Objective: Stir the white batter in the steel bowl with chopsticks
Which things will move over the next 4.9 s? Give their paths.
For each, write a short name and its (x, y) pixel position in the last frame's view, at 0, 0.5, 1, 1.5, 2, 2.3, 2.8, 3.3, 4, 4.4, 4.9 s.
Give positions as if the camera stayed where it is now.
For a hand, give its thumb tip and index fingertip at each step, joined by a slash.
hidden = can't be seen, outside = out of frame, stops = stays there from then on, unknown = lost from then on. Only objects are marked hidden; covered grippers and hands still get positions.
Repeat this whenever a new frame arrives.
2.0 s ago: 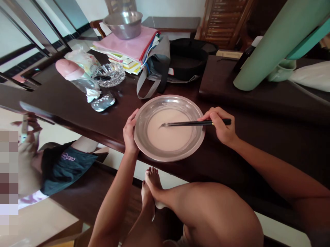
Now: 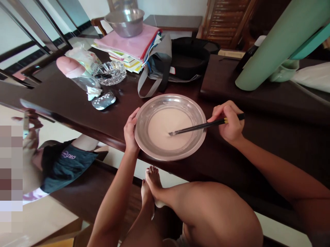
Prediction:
pair of black chopsticks: (207, 125) (198, 124) (206, 121) (203, 127) (202, 120) (199, 124) (209, 120) (206, 124) (208, 123) (206, 125) (198, 124)
right hand: (224, 106)/(214, 116) (215, 110)/(205, 119) (221, 107)/(211, 118) (220, 108)/(211, 118) (218, 108)/(209, 116) (217, 111)/(208, 119) (226, 105)/(215, 116) (225, 107)/(214, 118) (226, 107)/(215, 119) (226, 107)/(214, 119) (217, 110)/(207, 119)

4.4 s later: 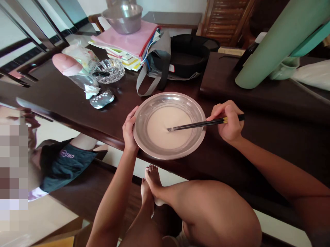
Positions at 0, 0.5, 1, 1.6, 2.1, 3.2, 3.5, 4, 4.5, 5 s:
pair of black chopsticks: (206, 123) (198, 123) (204, 118) (198, 123) (205, 119) (205, 123) (204, 121) (199, 125) (203, 121) (202, 126)
right hand: (225, 105)/(213, 118) (216, 108)/(206, 117) (220, 107)/(210, 117) (216, 108)/(207, 116) (222, 106)/(211, 117) (222, 106)/(212, 117) (220, 107)/(210, 117) stops

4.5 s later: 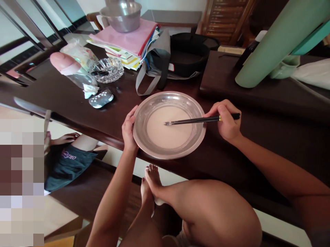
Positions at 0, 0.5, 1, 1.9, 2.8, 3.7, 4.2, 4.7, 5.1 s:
pair of black chopsticks: (203, 120) (202, 125) (200, 120) (200, 125) (208, 115) (200, 124) (204, 115) (208, 118) (203, 124)
right hand: (220, 106)/(210, 116) (219, 106)/(210, 116) (216, 107)/(207, 116) (217, 106)/(208, 116) (225, 99)/(215, 111) (218, 104)/(210, 115) (222, 100)/(213, 110) (225, 101)/(214, 113) (219, 105)/(210, 116)

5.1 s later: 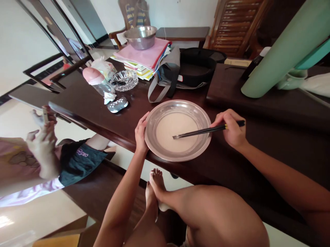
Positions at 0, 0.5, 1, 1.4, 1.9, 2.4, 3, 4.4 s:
pair of black chopsticks: (209, 130) (208, 123) (212, 128) (207, 129) (206, 124) (211, 128) (211, 123) (213, 124)

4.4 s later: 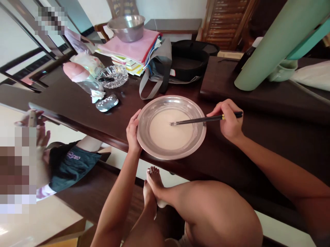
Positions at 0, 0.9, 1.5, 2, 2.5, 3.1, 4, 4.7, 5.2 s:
pair of black chopsticks: (206, 119) (197, 123) (203, 125) (198, 122) (205, 124) (201, 119) (198, 127) (199, 126) (206, 119)
right hand: (221, 104)/(212, 116) (212, 110)/(204, 120) (216, 108)/(208, 119) (214, 108)/(206, 119) (218, 107)/(209, 118) (216, 108)/(207, 117) (215, 107)/(206, 118) (216, 106)/(208, 118) (221, 102)/(213, 113)

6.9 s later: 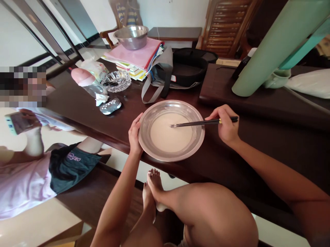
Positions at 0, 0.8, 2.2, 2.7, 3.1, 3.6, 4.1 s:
pair of black chopsticks: (204, 123) (206, 127) (204, 127) (196, 125) (199, 122) (204, 127) (198, 125)
right hand: (218, 109)/(210, 119) (221, 110)/(211, 119) (219, 110)/(210, 119) (210, 114)/(203, 122) (212, 112)/(204, 121) (219, 111)/(210, 122) (211, 115)/(203, 123)

